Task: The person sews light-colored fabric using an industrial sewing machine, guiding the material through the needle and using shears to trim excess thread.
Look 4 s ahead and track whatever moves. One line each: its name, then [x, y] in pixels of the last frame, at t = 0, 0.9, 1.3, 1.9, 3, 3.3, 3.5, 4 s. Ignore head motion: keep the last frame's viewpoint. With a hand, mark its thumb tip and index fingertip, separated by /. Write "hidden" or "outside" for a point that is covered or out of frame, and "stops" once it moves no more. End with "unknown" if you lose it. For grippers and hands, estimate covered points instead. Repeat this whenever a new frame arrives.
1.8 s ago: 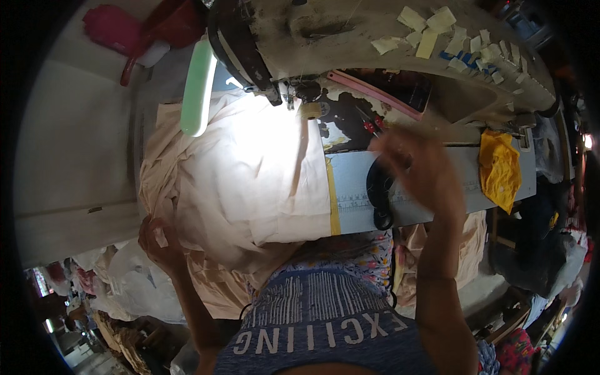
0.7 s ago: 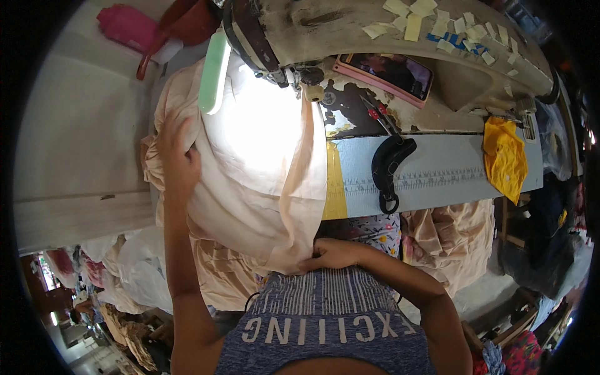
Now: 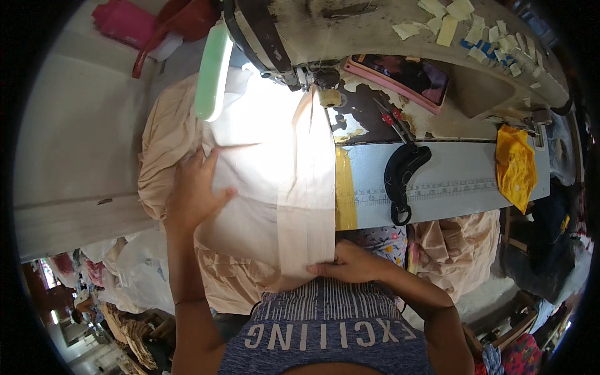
light peach fabric: [248, 183] [244, 170] [246, 165] [238, 174] stops
left hand: [232, 187]/[218, 148] [309, 145]/[288, 146] [306, 139]/[287, 146] [302, 138]/[292, 142] [298, 115]/[293, 115] [298, 118]/[296, 117] [299, 115]/[295, 118] [299, 110]/[295, 116]
right hand: [310, 268]/[311, 264] [325, 153]/[338, 141] [333, 144]/[334, 134] [342, 148]/[331, 141] [338, 146]/[328, 136] [342, 145]/[331, 138] [338, 146]/[329, 136] [332, 144]/[329, 135]

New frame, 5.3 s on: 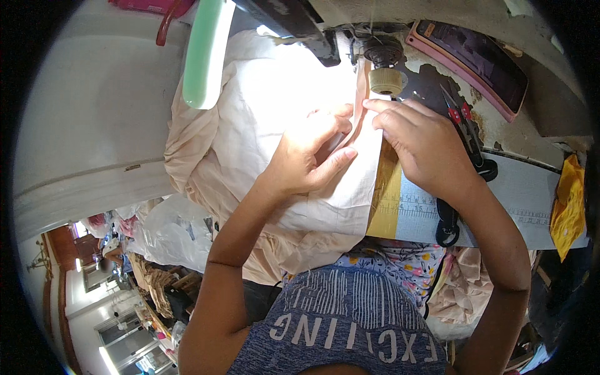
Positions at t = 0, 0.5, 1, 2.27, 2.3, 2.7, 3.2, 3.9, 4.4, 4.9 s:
left hand: [353, 153]/[348, 131] [355, 178]/[353, 129] [357, 183]/[356, 132] [372, 173]/[369, 116] [373, 174]/[369, 117] [374, 173]/[370, 113] [376, 165]/[370, 105] [373, 150]/[369, 94] [372, 141]/[369, 91] [372, 136]/[367, 88]
right hand: [392, 141]/[378, 122] [399, 120]/[383, 107] [399, 129]/[384, 110] [379, 145]/[381, 108] [378, 146]/[381, 108] [378, 143]/[383, 107] [379, 133]/[385, 101] [382, 120]/[385, 89] [384, 113]/[385, 84] [384, 111]/[384, 81]

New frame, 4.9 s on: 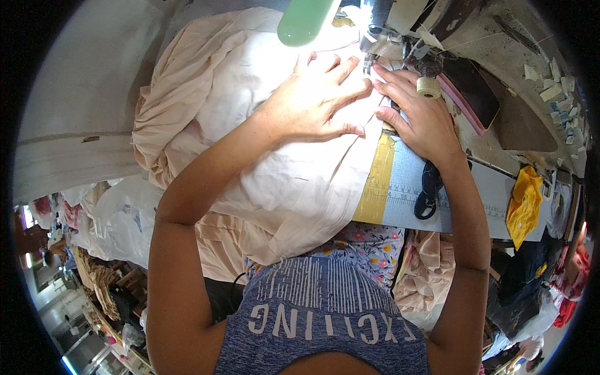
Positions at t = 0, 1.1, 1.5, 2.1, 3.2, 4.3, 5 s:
light peach fabric: [251, 131] [258, 140] [260, 141] [256, 139] [254, 132] [255, 127] [256, 123]
left hand: [362, 130]/[366, 87] [335, 161]/[329, 137] [337, 151]/[336, 141] [355, 170]/[352, 125] [355, 184]/[352, 122] [356, 160]/[361, 101] [364, 144]/[362, 90]
right hand: [378, 110]/[379, 84] [377, 154]/[372, 139] [373, 139]/[363, 121] [374, 144]/[367, 129] [373, 138]/[370, 123] [376, 134]/[372, 116] [384, 117]/[375, 102]

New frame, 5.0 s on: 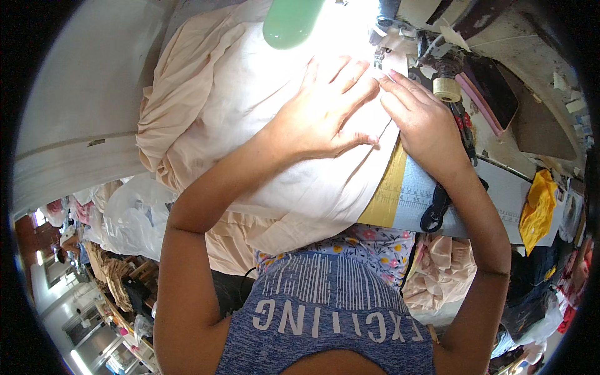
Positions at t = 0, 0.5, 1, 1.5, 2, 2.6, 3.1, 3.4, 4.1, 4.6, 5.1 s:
left hand: [376, 142]/[373, 85] [373, 156]/[369, 94] [364, 170]/[367, 106] [367, 157]/[367, 92] [364, 146]/[367, 88] [353, 144]/[355, 103] [363, 167]/[363, 111] [360, 171]/[363, 115] [357, 163]/[364, 103] [364, 146]/[369, 89] [369, 137]/[368, 83]
right hand: [396, 114]/[387, 98] [396, 120]/[383, 100] [392, 130]/[385, 111] [395, 121]/[383, 99] [405, 112]/[389, 89] [385, 103]/[377, 86] [390, 125]/[379, 102] [395, 127]/[381, 108] [388, 131]/[382, 112] [393, 114]/[382, 95] [398, 106]/[381, 82]

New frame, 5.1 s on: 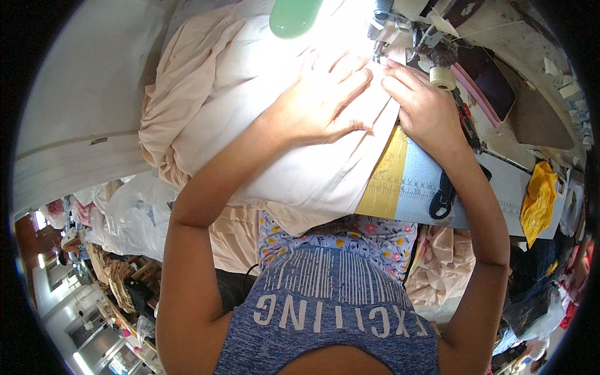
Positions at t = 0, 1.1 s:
left hand: [370, 130]/[368, 77] [379, 119]/[372, 75]
right hand: [398, 100]/[380, 76] [549, 172]/[559, 167]

